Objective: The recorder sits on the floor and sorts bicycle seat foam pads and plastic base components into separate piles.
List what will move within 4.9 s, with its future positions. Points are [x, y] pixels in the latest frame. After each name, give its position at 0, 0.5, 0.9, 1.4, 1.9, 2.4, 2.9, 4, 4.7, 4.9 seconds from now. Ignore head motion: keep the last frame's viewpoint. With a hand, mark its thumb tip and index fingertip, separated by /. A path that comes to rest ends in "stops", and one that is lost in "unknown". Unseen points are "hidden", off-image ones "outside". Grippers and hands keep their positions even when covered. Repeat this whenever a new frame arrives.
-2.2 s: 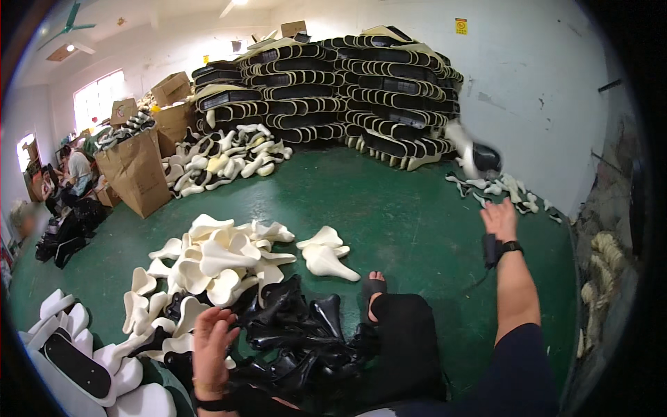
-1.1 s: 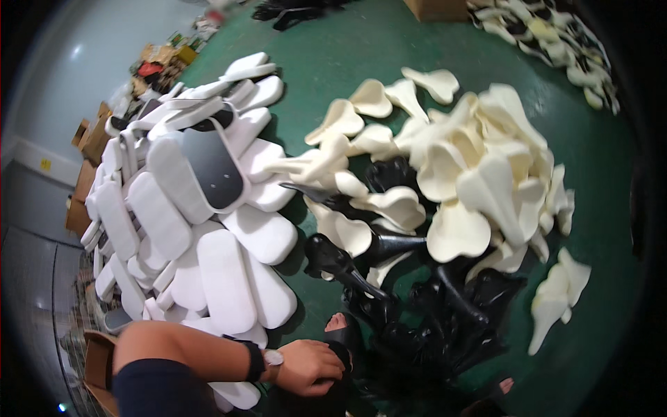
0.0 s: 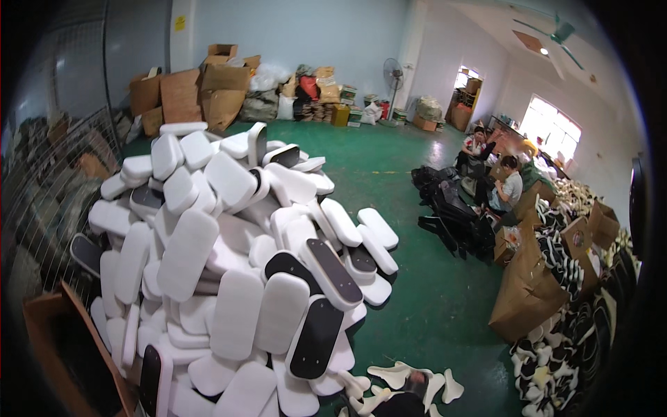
left hand: outside [308, 331]/[301, 340] [368, 271]/[358, 274] [436, 174]/[433, 175] [417, 166]/[412, 168] [387, 136]/[385, 138] [400, 125]/[399, 126] [425, 119]/[423, 120] [416, 109]/[416, 111] [414, 106]/[414, 108]
right hand: outside [480, 307]/[475, 310] [459, 220]/[454, 220] [506, 273]/[507, 277] [449, 167]/[449, 170] [444, 161]/[443, 164] [445, 149]/[445, 152] [463, 145]/[463, 146] [432, 83]/[433, 82] [426, 74]/[427, 72]

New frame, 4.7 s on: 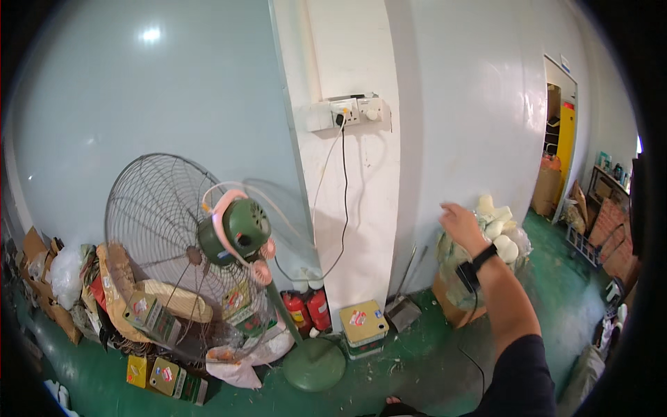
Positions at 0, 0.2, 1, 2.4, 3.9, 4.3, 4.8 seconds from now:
green pedestal fan: [208, 250] [208, 250] [208, 250] [208, 262] [208, 262] [211, 281] [206, 296]
white rotary control knob: [372, 114] [372, 114] [392, 94] hidden hidden hidden hidden
left hand: outside [299, 405]/[300, 407] [278, 384]/[272, 382] outside outside outside outside
right hand: [441, 219]/[443, 206] [395, 152]/[398, 134] [368, 121]/[378, 119] [282, 307]/[281, 300] [290, 304]/[287, 299] [296, 308]/[290, 304] [302, 314]/[294, 312]

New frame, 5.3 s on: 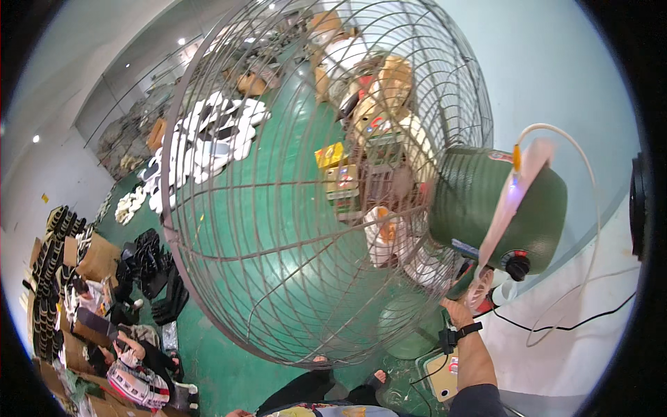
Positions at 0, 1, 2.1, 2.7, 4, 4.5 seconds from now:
green pedestal fan: [391, 203] [482, 189] hidden hidden hidden hidden
left hand: outside/[250, 416] [221, 406]/[221, 403] [174, 341]/[179, 345] [149, 293]/[153, 297] [122, 211]/[125, 214] [121, 203]/[123, 206]
right hand: [445, 301]/[445, 289] [358, 343]/[361, 343] [199, 249]/[199, 249] [199, 241]/[205, 241] unknown

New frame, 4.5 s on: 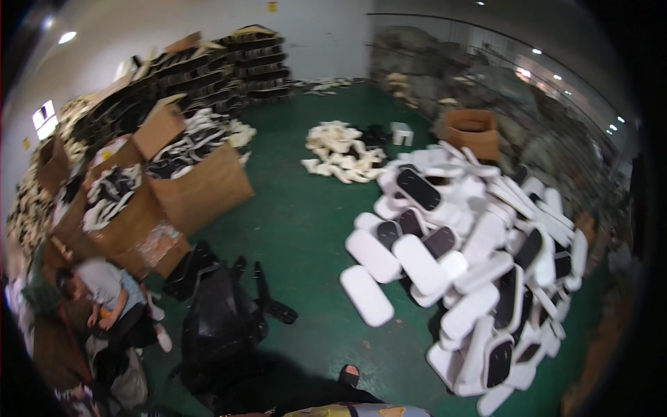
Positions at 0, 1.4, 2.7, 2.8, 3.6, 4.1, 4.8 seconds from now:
left hand: outside [269, 208]/[274, 214] [310, 158]/[306, 162] [312, 156]/[309, 161] [351, 135]/[345, 138] [384, 121]/[381, 125] [361, 130]/[362, 132]

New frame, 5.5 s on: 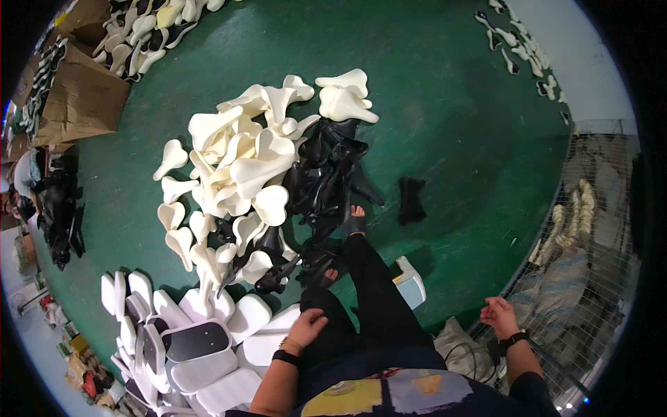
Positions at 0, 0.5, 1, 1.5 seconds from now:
left hand: [325, 320]/[321, 311] [348, 344]/[340, 338] [391, 344]/[384, 353] [344, 361]/[340, 359]
right hand: [495, 307]/[490, 310] [448, 310]/[447, 309] [470, 167]/[468, 169] [421, 274]/[420, 264]

